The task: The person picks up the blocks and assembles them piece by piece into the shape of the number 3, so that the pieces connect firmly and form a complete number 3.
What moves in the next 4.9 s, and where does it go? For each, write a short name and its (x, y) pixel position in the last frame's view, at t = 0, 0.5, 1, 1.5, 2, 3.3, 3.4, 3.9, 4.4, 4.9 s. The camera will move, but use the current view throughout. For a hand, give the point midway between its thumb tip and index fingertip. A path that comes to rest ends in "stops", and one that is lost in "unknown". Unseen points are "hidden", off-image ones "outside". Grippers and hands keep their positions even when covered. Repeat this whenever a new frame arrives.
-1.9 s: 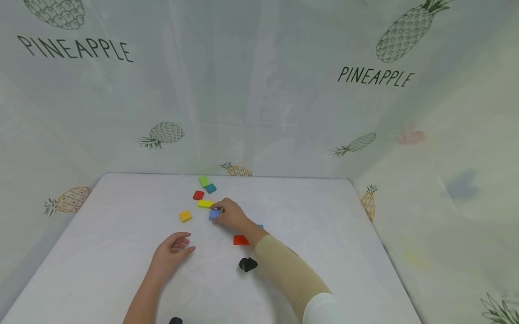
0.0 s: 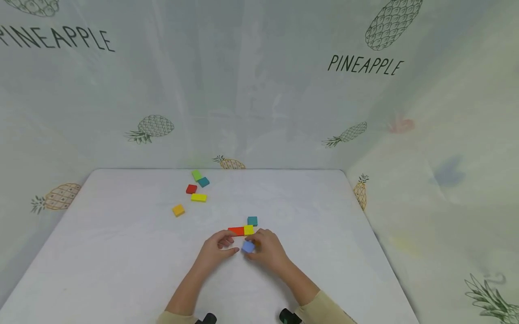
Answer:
left hand: (237, 246) (240, 250) (241, 256) (242, 256) (242, 256) (241, 256) (241, 256) (232, 246) (207, 217) (202, 204)
right hand: (245, 252) (249, 256) (248, 258) (251, 259) (252, 259) (252, 257) (252, 257) (252, 259) (255, 259) (256, 260)

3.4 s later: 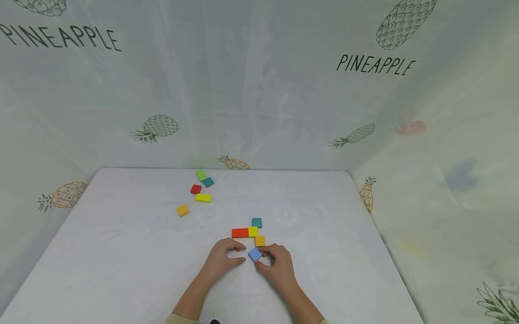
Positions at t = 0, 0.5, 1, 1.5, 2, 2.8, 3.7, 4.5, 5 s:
yellow rectangular block: (204, 198) (204, 198) (204, 198) (204, 199) (204, 199) (204, 200) (217, 216) (235, 241) (239, 250)
left hand: (246, 258) (236, 247) (212, 218) (206, 205) (204, 203) (204, 204) (218, 220) (237, 245) (241, 255)

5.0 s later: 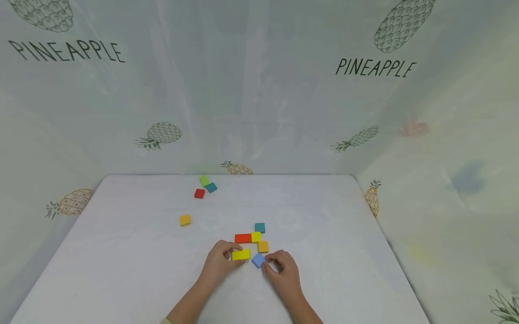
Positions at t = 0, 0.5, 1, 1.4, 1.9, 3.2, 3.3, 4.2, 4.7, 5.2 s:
yellow rectangular block: (241, 255) (242, 261) (242, 264) stops
left hand: (243, 260) (244, 267) (245, 270) (245, 271) (246, 271) (234, 259) (223, 252) (186, 225) stops

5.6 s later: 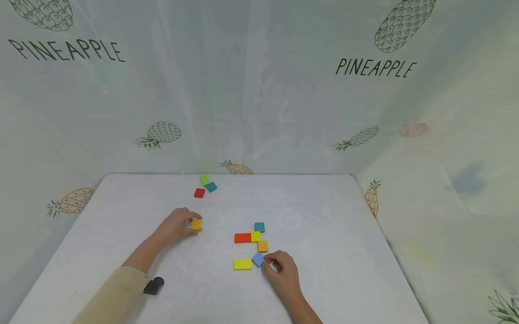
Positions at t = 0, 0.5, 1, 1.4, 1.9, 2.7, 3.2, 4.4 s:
orange square block: (196, 225) (213, 237) (222, 249) (227, 259) (228, 263) stops
left hand: (197, 230) (214, 242) (225, 256) (229, 266) (231, 272) (231, 273) (231, 272) (220, 243)

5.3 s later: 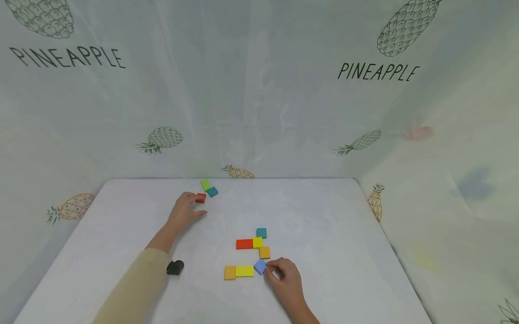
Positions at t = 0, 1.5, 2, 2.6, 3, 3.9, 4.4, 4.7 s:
red square block: (200, 198) (203, 204) (217, 207) (236, 214) (246, 216) (255, 218) stops
left hand: (203, 208) (204, 209) (218, 212) (239, 219) (249, 222) (258, 226) (256, 223) (254, 220)
right hand: (267, 272) (266, 271) (266, 272) (270, 260) (265, 245) stops

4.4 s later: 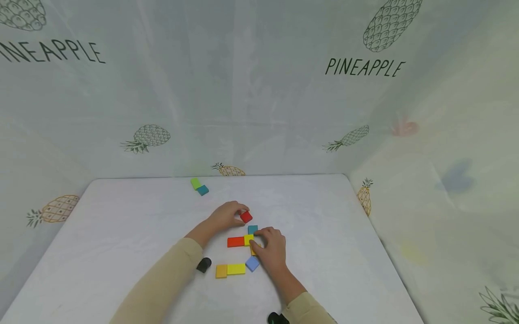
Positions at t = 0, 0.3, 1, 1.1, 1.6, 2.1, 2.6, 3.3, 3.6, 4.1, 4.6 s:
left hand: (247, 221) (245, 217) (249, 219) (250, 219) (250, 221) (249, 221) (236, 211) (206, 194) (203, 195) (202, 195) (197, 198)

